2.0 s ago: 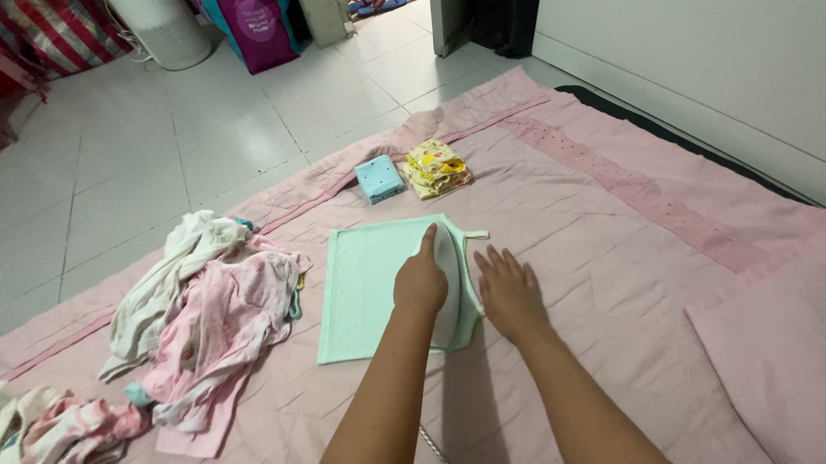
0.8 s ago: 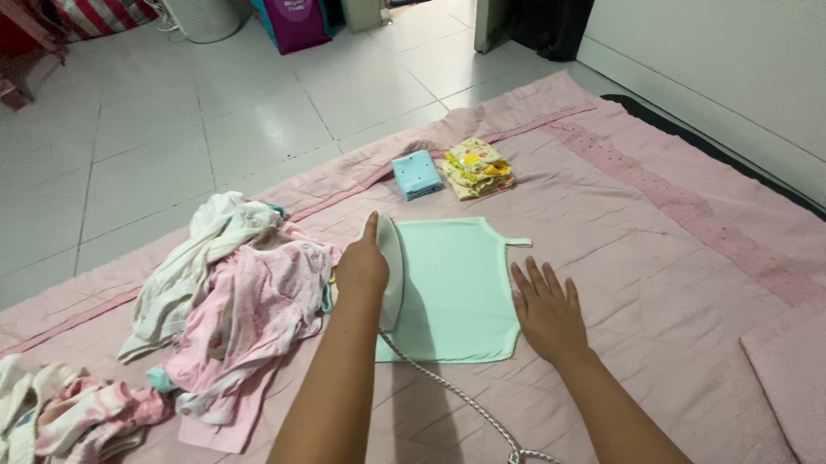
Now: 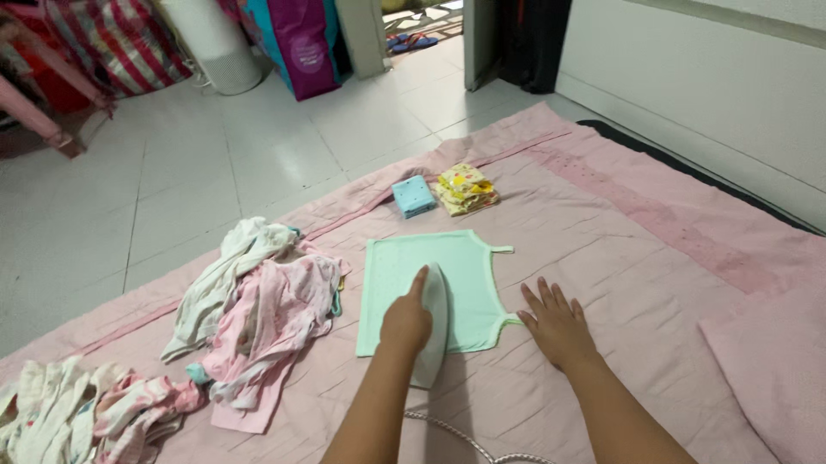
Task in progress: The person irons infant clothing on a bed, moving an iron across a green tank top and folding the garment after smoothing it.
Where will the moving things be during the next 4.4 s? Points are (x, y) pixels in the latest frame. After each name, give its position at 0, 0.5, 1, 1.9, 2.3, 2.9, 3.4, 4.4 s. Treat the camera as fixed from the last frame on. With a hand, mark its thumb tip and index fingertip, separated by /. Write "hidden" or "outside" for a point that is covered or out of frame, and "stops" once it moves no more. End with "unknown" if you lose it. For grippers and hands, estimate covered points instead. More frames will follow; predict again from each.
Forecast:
white clothes iron: (427, 325) (466, 326) (499, 313) (515, 315) (517, 314) (519, 309) (528, 315) (495, 278)
left hand: (417, 314)/(423, 265) (456, 312)/(458, 262) (487, 298)/(482, 251) (517, 305)/(507, 254) (521, 299)/(509, 255) (523, 291)/(513, 250) (534, 303)/(523, 254) (486, 269)/(481, 224)
right hand: (521, 314)/(526, 286) (533, 320)/(531, 289) (534, 324)/(539, 279) (571, 318)/(553, 278) (575, 315)/(556, 279) (580, 311)/(565, 281) (579, 307)/(569, 280) (564, 299)/(550, 272)

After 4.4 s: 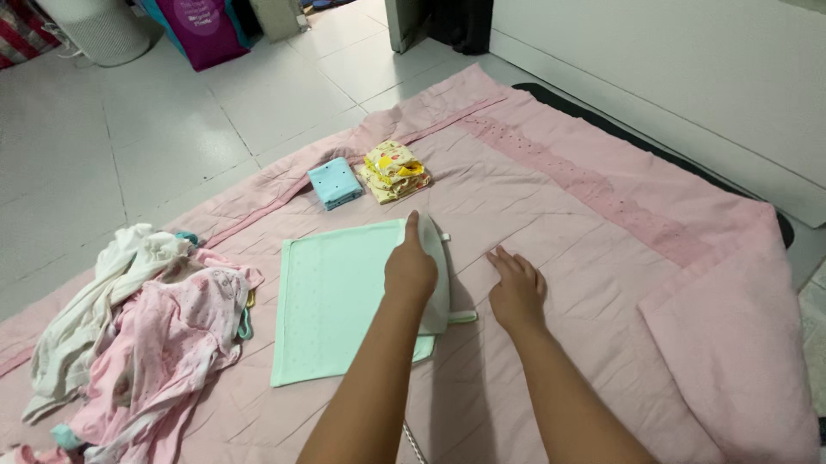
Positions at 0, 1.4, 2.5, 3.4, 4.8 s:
white clothes iron: (427, 273) (492, 290) (504, 230) (507, 236) (507, 236)
mint green infant tank top: (351, 302) (351, 302) (351, 302) (358, 307) (380, 311)
left hand: (417, 262)/(409, 211) (495, 269)/(475, 263) (323, 328)/(328, 323) (284, 353)/(291, 342) (345, 289)/(342, 291)
right hand: (505, 285)/(490, 256) (487, 247)/(485, 263) (482, 263)/(527, 247) (285, 369)/(295, 367) (359, 277)/(358, 268)

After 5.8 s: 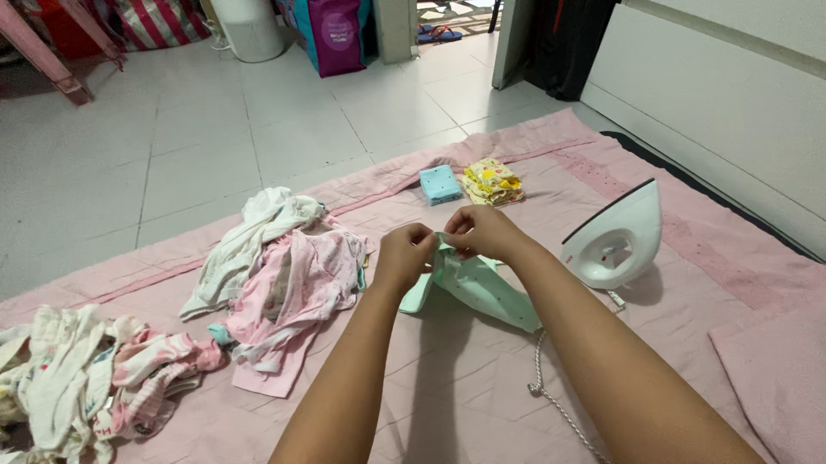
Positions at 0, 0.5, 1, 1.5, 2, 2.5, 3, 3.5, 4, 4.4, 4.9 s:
mint green infant tank top: (472, 282) (438, 266) (444, 275) (432, 278) (441, 265) (439, 305) (433, 265) (432, 284) (434, 285) (437, 289) (437, 302)
left hand: (435, 237)/(435, 243) (395, 254)/(392, 246) (413, 270)/(411, 275) (381, 227)/(426, 241) (393, 219)/(423, 226) (416, 282)/(414, 293) (383, 311)/(396, 309) (380, 317)/(377, 295) (382, 316)/(377, 301) (375, 296)/(376, 298) (386, 289)/(383, 283)
right hand: (448, 238)/(450, 235) (487, 213)/(470, 214) (478, 241)/(460, 247) (444, 278)/(433, 294) (461, 275)/(449, 282) (452, 269)/(448, 283) (493, 295)/(485, 291) (489, 306)/(485, 293) (494, 321)/(492, 302) (493, 288)/(488, 292) (495, 276)/(488, 281)

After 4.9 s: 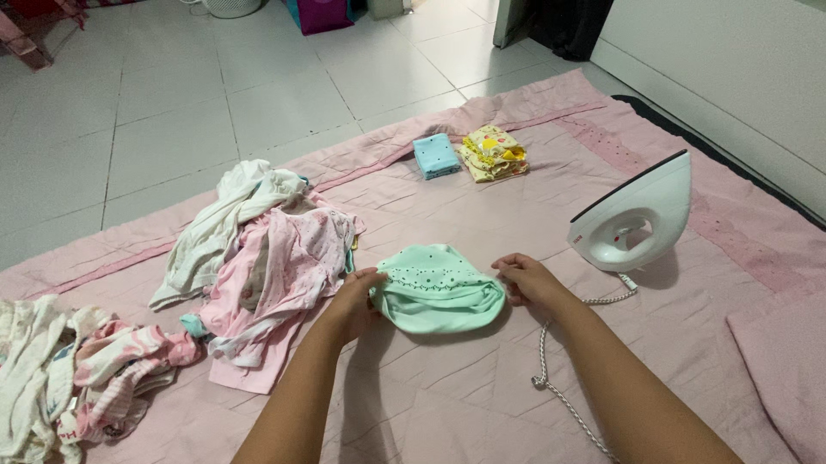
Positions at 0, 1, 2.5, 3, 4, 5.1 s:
mint green infant tank top: (436, 290) (430, 303) (415, 190) (421, 216) (424, 292) (437, 272)
left hand: (380, 278)/(378, 271) (382, 270)/(396, 285) (334, 155)/(345, 148) (353, 259)/(367, 255) (402, 295)/(413, 271) (497, 331)/(487, 304)
right hand: (498, 263)/(492, 268) (423, 294)/(422, 276) (494, 130)/(495, 128) (501, 223)/(503, 230) (465, 241)/(454, 240) (505, 234)/(508, 228)

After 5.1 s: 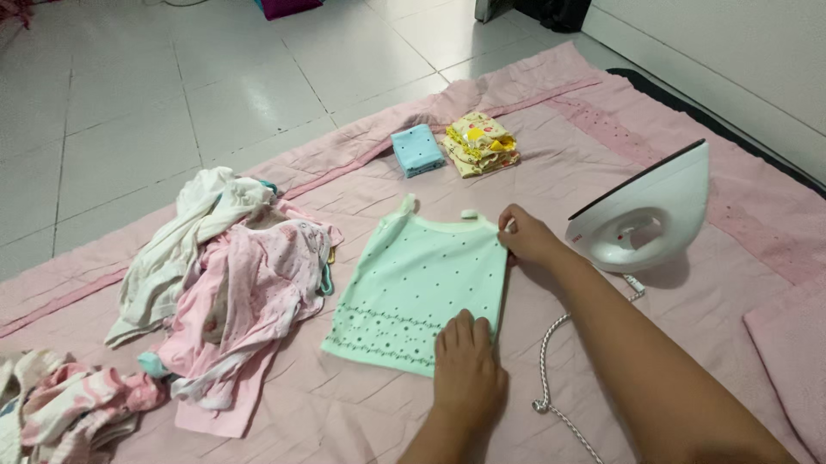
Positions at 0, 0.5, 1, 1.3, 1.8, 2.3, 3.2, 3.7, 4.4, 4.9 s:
mint green infant tank top: (423, 290) (408, 270) (390, 160) (394, 172) (429, 299) (435, 300) (428, 305) (429, 307) (424, 303) (432, 299)
left hand: (494, 360)/(481, 328) (363, 247)/(361, 242) (281, 107)/(288, 99) (332, 210)/(334, 212) (352, 380)/(359, 378) (437, 336)/(438, 303) (513, 310)/(493, 272) (515, 309)/(493, 272) (459, 270)/(435, 239) (385, 266)/(356, 233)
right hand: (498, 239)/(501, 232) (504, 219)/(490, 205) (476, 93)/(489, 88) (490, 176)/(498, 163) (538, 351)/(521, 337) (549, 324)/(552, 314) (549, 309)/(545, 309) (549, 307)/(548, 291) (483, 295)/(469, 264) (475, 222)/(489, 215)

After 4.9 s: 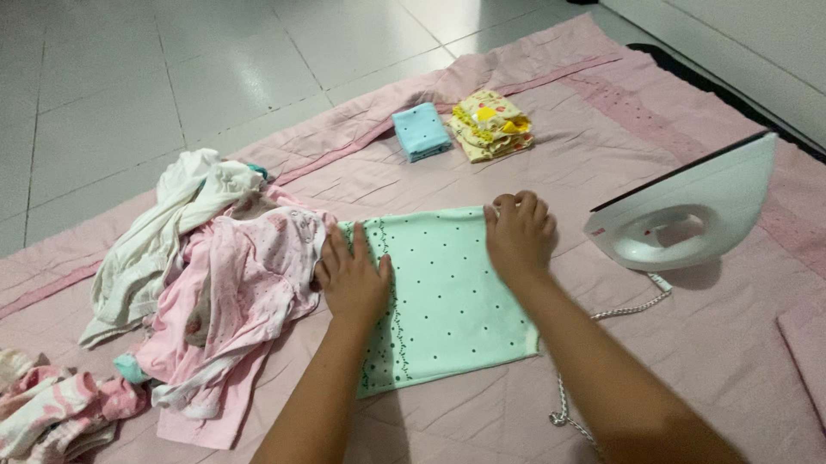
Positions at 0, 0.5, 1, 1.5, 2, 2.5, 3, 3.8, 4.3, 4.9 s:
white clothes iron: (684, 213) (684, 213) (684, 213) (684, 213) (684, 213) (673, 218) (525, 247) (442, 283) (452, 301) (432, 298)
mint green infant tank top: (438, 296) (434, 297) (426, 283) stops
left hand: (386, 259)/(355, 223) (353, 225)/(348, 221) (444, 229)/(429, 196) (390, 255)/(380, 219) (416, 367)/(378, 295) (412, 367)/(368, 303) (392, 347)/(367, 302) (398, 346)/(369, 300) (402, 367)/(362, 299) (405, 371)/(357, 301)
right hand: (486, 214)/(500, 206) (471, 206)/(481, 212) (442, 222)/(442, 197) (464, 263)/(446, 237) (486, 368)/(485, 296) (672, 221)/(717, 223) (514, 198)/(547, 166) (426, 238)/(439, 213) (437, 249)/(452, 229) (419, 245)/(435, 227)

